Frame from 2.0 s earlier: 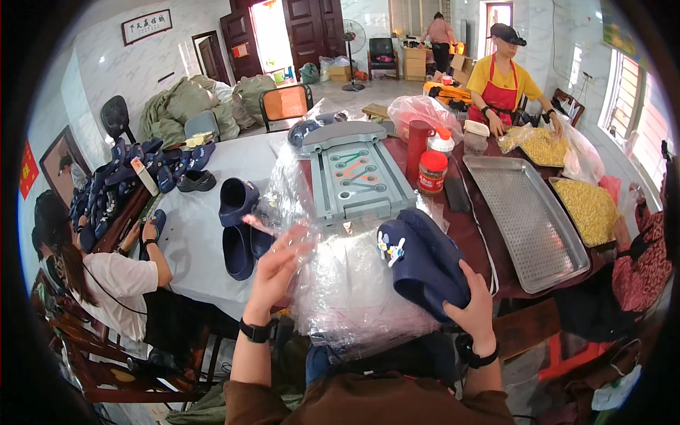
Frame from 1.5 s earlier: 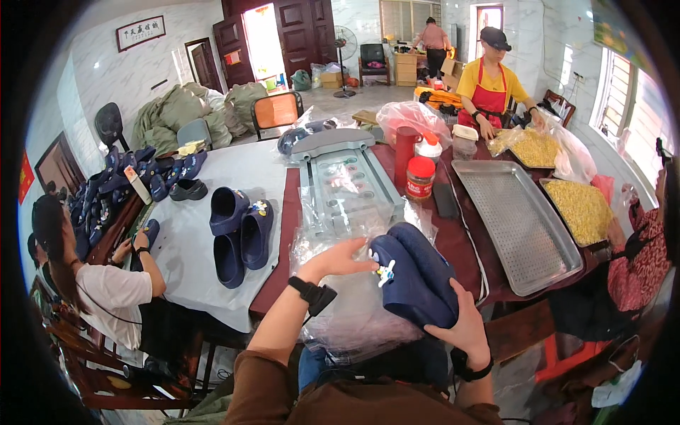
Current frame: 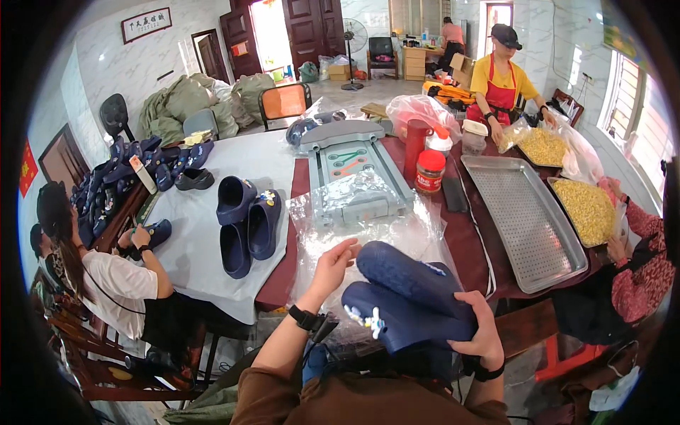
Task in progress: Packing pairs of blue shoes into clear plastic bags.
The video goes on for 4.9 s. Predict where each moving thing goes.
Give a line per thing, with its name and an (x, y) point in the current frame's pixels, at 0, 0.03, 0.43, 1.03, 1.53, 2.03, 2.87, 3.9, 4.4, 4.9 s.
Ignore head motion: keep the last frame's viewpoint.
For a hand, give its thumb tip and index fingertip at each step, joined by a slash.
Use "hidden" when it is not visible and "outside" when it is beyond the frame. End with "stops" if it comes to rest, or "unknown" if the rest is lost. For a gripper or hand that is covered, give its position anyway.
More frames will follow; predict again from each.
pair of navy blue clogs with charms: (409, 297) (406, 300) (413, 294) (418, 275) (418, 273) (403, 273) (398, 262) (377, 255) (379, 250) (371, 259)
clear plastic bag: (348, 218) (349, 215) (345, 216) (357, 208) (361, 210) (366, 224) (367, 209) (347, 222) (358, 230) (361, 246)
left hand: (350, 254)/(356, 241) (348, 251)/(355, 239) (356, 264)/(368, 249) (361, 274)/(385, 251) (371, 280)/(394, 256) (393, 304)/(416, 285) (341, 254)/(321, 233) (342, 268)/(325, 245) (373, 287)/(336, 263) (348, 272)/(352, 262)
right hand: (452, 340)/(459, 296) (451, 342)/(458, 298) (449, 332)/(459, 292) (446, 319)/(460, 284) (437, 321)/(458, 285) (426, 327)/(449, 289) (396, 312)/(433, 278) (388, 313)/(426, 275) (388, 308)/(426, 270) (371, 325)/(399, 274)

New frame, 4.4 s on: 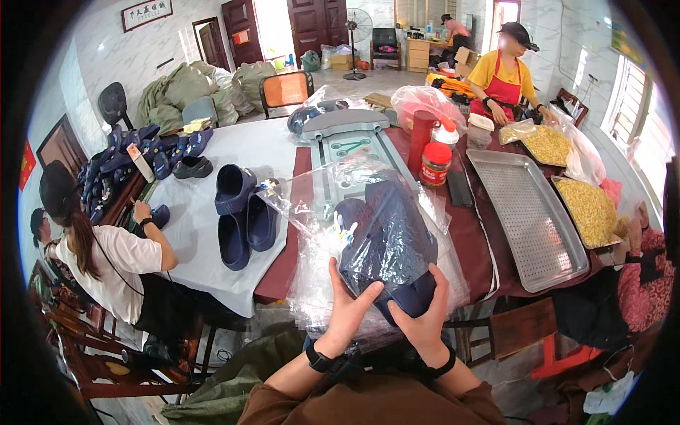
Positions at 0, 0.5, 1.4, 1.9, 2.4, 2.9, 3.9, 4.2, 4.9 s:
pair of navy blue clogs with charms: (385, 244) (376, 253) (368, 245) (378, 242) stops
clear plastic bag: (363, 223) (365, 239) (365, 239) (378, 244) (382, 245) stops
left hand: (377, 283)/(339, 257) (351, 266)/(355, 256) (394, 323)/(385, 278) (377, 309)/(351, 262) (370, 307)/(347, 265) (375, 300)/(361, 268) (370, 310)/(354, 271) (369, 308)/(353, 271) (333, 308)/(322, 280)
right hand: (392, 305)/(432, 267) (374, 322)/(405, 270) (419, 262)/(420, 250) (417, 296)/(426, 274) (381, 314)/(397, 293) (393, 308)/(424, 267) (390, 313)/(408, 281) (389, 311)/(407, 275) (443, 308)/(444, 281)

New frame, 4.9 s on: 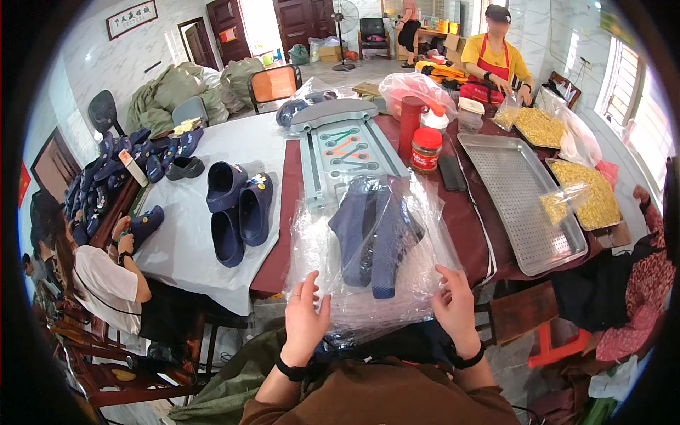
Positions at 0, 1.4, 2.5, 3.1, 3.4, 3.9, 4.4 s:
left hand: (328, 299)/(316, 272) (363, 279)/(340, 233) (385, 320)/(367, 268) (384, 311)/(363, 263) (389, 301)/(361, 253) (386, 306)/(359, 258) (380, 306)/(353, 258)
right hand: (440, 294)/(439, 266) (403, 298)/(416, 255) (391, 301)/(405, 262) (387, 301)/(396, 264) (399, 281)/(401, 268) (401, 284)/(399, 278) (390, 297)/(392, 275)

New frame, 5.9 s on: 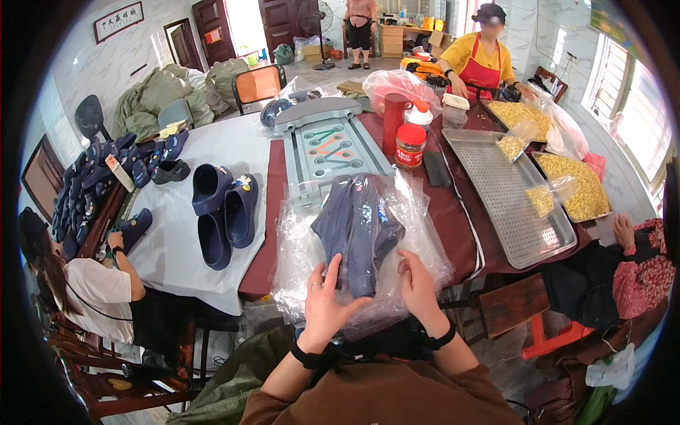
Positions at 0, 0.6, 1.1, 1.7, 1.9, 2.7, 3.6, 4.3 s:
pair of navy blue clogs with charms: (358, 228) (358, 231) (357, 231) (354, 227) (353, 230) (191, 401) (252, 416) (281, 413)
clear plastic bag: (358, 231) (358, 231) (357, 231) (354, 227) (352, 228) (187, 396) (249, 413) (279, 411)
left hand: (367, 301)/(336, 255) (365, 302)/(331, 256) (351, 320)/(324, 258) (362, 291)/(316, 251) (331, 283)/(307, 250) (184, 424)/(170, 394) (242, 424)/(240, 421) (269, 422)/(272, 420)
right hand: (403, 275)/(400, 252) (367, 299)/(389, 247) (369, 300)/(388, 258) (368, 314)/(369, 263) (375, 303)/(379, 260) (387, 290)/(389, 266) stops

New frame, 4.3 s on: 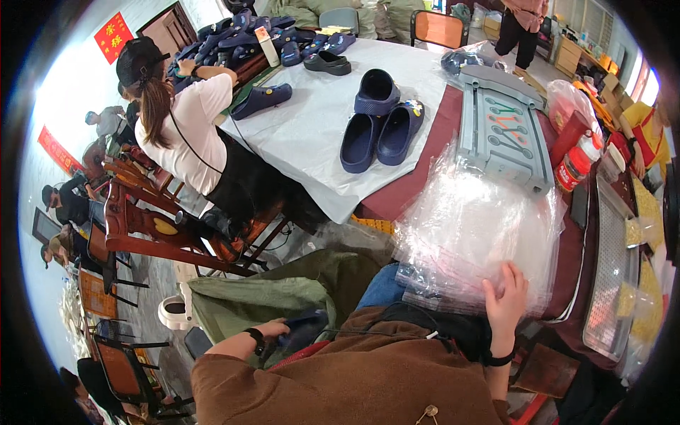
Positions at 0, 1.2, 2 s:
left hand: (286, 331)/(289, 331) (327, 282)/(331, 272) (386, 129)/(370, 92)

